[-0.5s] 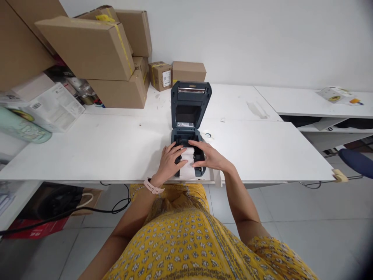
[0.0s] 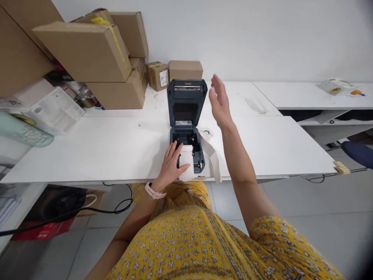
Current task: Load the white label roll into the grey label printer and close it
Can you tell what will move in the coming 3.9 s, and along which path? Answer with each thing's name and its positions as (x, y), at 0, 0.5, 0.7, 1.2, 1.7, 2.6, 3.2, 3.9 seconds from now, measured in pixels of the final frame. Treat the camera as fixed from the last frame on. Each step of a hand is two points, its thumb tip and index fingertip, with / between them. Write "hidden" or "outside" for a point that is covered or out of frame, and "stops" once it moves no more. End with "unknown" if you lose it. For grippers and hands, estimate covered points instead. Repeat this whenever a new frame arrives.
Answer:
grey label printer with hinged lid: (186, 130) (187, 145) (187, 148) (187, 148) (186, 148) (187, 148) (186, 131) (186, 129)
left hand: (187, 163)/(184, 144) (179, 170)/(159, 149) (175, 157)/(164, 145) (179, 159)/(173, 149) (192, 173)/(194, 181) (166, 159)/(169, 149) (176, 146)/(171, 135) (173, 147)/(174, 140)
right hand: (211, 90)/(209, 76) (202, 150)/(195, 143) (198, 159)/(203, 145) (198, 158)/(206, 146) (200, 160)/(204, 148) (192, 162)/(191, 151) (203, 92)/(208, 74) (183, 150)/(178, 147)

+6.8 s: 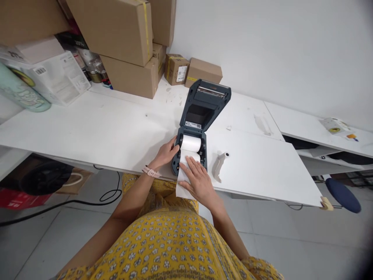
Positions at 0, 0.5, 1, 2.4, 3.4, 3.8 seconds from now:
grey label printer with hinged lid: (194, 132) (195, 132) (198, 133) (196, 150) stops
left hand: (178, 145)/(179, 136) (179, 149)/(173, 135) (186, 165)/(178, 145) (175, 169)/(170, 157) (176, 175)/(172, 178) (175, 163)/(173, 147)
right hand: (179, 182)/(178, 162) (178, 186)/(179, 164) (240, 88)/(233, 80) (204, 168)/(213, 154) (194, 169)/(193, 160) (204, 169)/(202, 157)

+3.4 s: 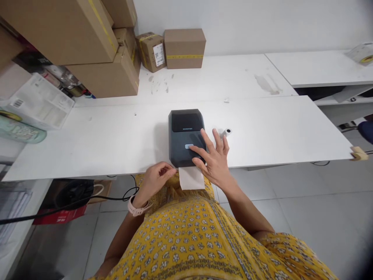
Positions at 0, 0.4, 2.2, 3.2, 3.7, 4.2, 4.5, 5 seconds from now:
grey label printer with hinged lid: (187, 139) (187, 139) (186, 117) stops
thin white paper roll: (226, 134) (226, 134) (226, 134) (234, 130) (240, 128) (222, 161) (184, 141) (183, 141)
thick white label roll: hidden hidden (184, 132) (213, 128) stops
left hand: (175, 169)/(173, 172) (169, 157)/(164, 141) (171, 139)/(171, 131) (171, 139)/(170, 129) (171, 139)/(171, 129) (172, 139)/(171, 129) (172, 140)/(171, 129) (176, 137)/(173, 128)
right hand: (190, 158)/(187, 150) (200, 156)/(197, 143) (183, 141)/(175, 124) (216, 134)/(210, 118) (234, 127)/(233, 120) (218, 170)/(202, 148) (179, 145)/(176, 138) (183, 141)/(180, 139)

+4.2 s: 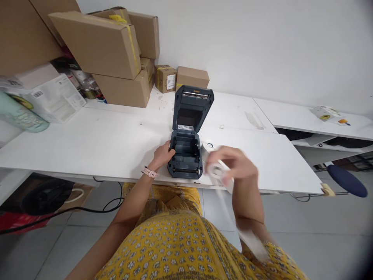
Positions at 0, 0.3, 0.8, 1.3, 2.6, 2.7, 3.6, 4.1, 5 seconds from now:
thin white paper roll: (217, 171) (184, 153) stops
left hand: (172, 150)/(172, 141) (172, 151)/(173, 141) (176, 149)/(174, 140) (176, 148)/(175, 140) (182, 161)/(187, 158) (182, 161)/(187, 158) (186, 155)/(187, 159) (185, 160)/(189, 157) (187, 165)/(190, 157)
right hand: (213, 180)/(201, 160) (178, 156)/(177, 150) (183, 154)/(179, 151) (180, 164)/(182, 155) (182, 169)/(182, 141) (183, 170)/(182, 142) (191, 144)/(189, 142) (194, 144)/(191, 139) (192, 144)/(190, 142)

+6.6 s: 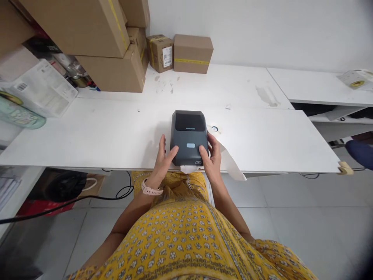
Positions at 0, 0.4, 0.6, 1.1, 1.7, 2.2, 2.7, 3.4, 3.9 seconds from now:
grey label printer with hinged lid: (189, 139) (189, 137) (190, 137) (190, 138) (190, 137) (192, 134) (189, 118) stops
thin white paper roll: hidden hidden hidden hidden hidden hidden (188, 140) (194, 138) (257, 142)
left hand: (176, 146)/(164, 133) (180, 147)/(176, 137) (176, 152)/(171, 143) (196, 166)/(194, 180) (179, 174)/(178, 178) (162, 139)/(170, 127) (179, 135)/(174, 122) (174, 136)/(173, 123) (173, 135)/(170, 124)
right hand: (201, 147)/(208, 133) (200, 148)/(209, 134) (201, 149)/(211, 134) (203, 151)/(198, 140) (188, 157)/(188, 147) (217, 152)/(218, 132) (205, 94)/(223, 67) (190, 142)/(184, 137) (258, 141)/(261, 137)

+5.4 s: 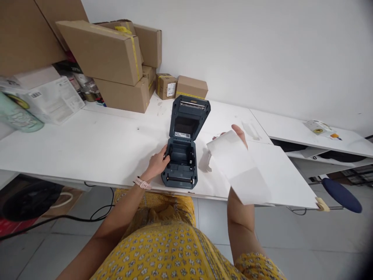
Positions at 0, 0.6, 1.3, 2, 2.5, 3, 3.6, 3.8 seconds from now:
grey label printer with hinged lid: (182, 142) (182, 141) (183, 141) (184, 141) (184, 142) (185, 156) stops
thick white label roll: (227, 145) (182, 153) (181, 154) (181, 154) (181, 154) hidden hidden hidden
left hand: (168, 156)/(168, 144) (167, 157)/(168, 145) (167, 156)/(167, 145) (171, 156)/(170, 146) (177, 169)/(168, 153) (168, 173)/(159, 153) (174, 167)/(171, 157) (174, 166)/(171, 156)
right hand: (230, 146)/(230, 126) (180, 160)/(163, 139) (178, 179)/(175, 165) (173, 188)/(173, 175) (216, 111)/(214, 105) (206, 149)/(198, 145) (192, 173)/(199, 156) (191, 172)/(201, 156)

